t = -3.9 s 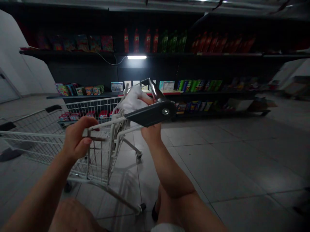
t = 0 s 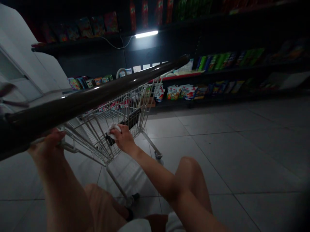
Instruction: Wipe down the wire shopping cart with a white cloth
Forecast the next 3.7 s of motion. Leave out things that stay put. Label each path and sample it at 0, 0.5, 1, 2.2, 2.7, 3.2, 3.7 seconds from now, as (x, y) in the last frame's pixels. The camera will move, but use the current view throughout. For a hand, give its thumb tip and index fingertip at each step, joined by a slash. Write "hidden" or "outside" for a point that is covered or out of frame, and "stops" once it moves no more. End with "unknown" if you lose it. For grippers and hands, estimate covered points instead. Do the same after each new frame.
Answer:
wire shopping cart: (114, 122) (118, 122) (123, 121) (135, 117) (134, 119) (136, 117) (137, 121)
white cloth: (114, 131) (121, 119) hidden (215, 74) (18, 136) outside (297, 43)
left hand: (59, 135)/(47, 123) (54, 135)/(44, 110) (107, 136)/(109, 127) (125, 95)/(130, 92) (122, 93)/(120, 92) (124, 94)/(120, 81) (121, 97)/(136, 84)
right hand: (114, 137)/(111, 133) (121, 127)/(115, 123) (103, 112)/(93, 104) (229, 56)/(189, 47) outside/(2, 115) outside (270, 63)/(272, 38)

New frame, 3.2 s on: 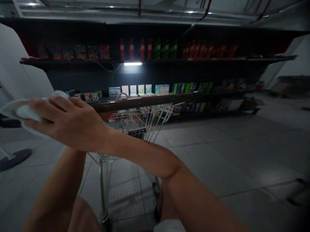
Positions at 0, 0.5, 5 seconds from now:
white cloth: (31, 113) (200, 90) hidden
left hand: (116, 108)/(113, 99) (113, 110)/(124, 102) (113, 118)/(113, 112)
right hand: (40, 119)/(29, 123) (193, 97)/(191, 86) unknown

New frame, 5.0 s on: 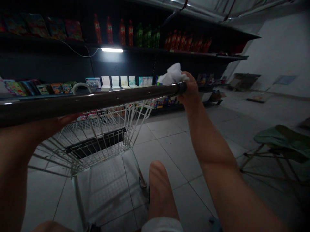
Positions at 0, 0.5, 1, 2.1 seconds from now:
wire shopping cart: (94, 134) (90, 135) (85, 136) (88, 135)
white cloth: hidden (149, 94) (100, 98) (76, 128)

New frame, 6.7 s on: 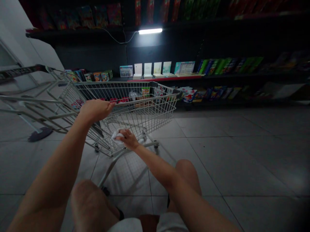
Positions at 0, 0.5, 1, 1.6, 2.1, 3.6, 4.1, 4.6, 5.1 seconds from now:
wire shopping cart: (124, 116) (123, 116) (122, 114) (118, 117) (113, 121) (113, 125) (112, 125) stops
white cloth: (117, 135) (130, 129) (140, 138) (149, 97) (140, 115) hidden (127, 151) (172, 142) (145, 111)
left hand: (114, 103)/(109, 106) (114, 103)/(108, 106) (114, 103)/(109, 107) (115, 111)/(103, 113) (81, 114)/(80, 114) (120, 117)/(108, 121) (118, 114)/(109, 120) (116, 113)/(106, 120) (120, 111)/(109, 120)
right hand: (120, 137)/(116, 137) (128, 131)/(128, 128) (143, 142)/(138, 138) (152, 102)/(146, 95) (136, 120)/(133, 119) unknown

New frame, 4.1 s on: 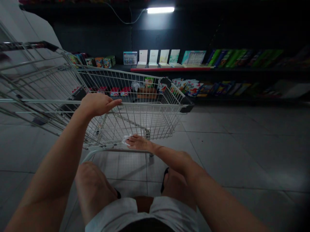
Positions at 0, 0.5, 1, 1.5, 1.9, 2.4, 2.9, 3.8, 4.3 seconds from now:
wire shopping cart: (114, 113) (113, 112) (114, 110) (108, 111) (104, 111) (96, 111) (102, 110) (109, 110) (106, 109)
white cloth: (127, 140) (172, 134) (148, 101) (162, 106) (152, 114) (170, 111) (189, 109) (153, 137) (151, 145)
left hand: (120, 102)/(111, 108) (119, 100)/(108, 108) (123, 99)/(111, 108) (108, 104)/(100, 112) unknown
right hand: (130, 142)/(127, 146) (173, 136)/(170, 138) (151, 102)/(144, 96) (165, 110)/(155, 101) (161, 118)/(148, 108) unknown

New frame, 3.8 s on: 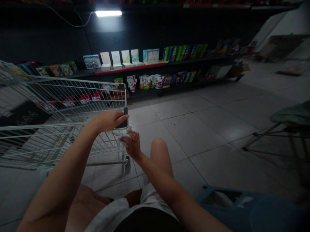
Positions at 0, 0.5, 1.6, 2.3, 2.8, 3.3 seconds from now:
wire shopping cart: (63, 122) (61, 123) (61, 121) (54, 127) (62, 122) (71, 115)
white cloth: (126, 136) (128, 144) (121, 97) (109, 125) (117, 139) hidden
left hand: (129, 117)/(121, 124) (128, 118)/(120, 125) (124, 134)/(112, 132) (94, 164)/(79, 169) (105, 140)/(97, 142) (106, 133)/(97, 136)
right hand: (125, 142)/(122, 140) (131, 149)/(126, 145) (119, 99)/(119, 101) (116, 124)/(109, 127) (114, 144)/(111, 139) unknown

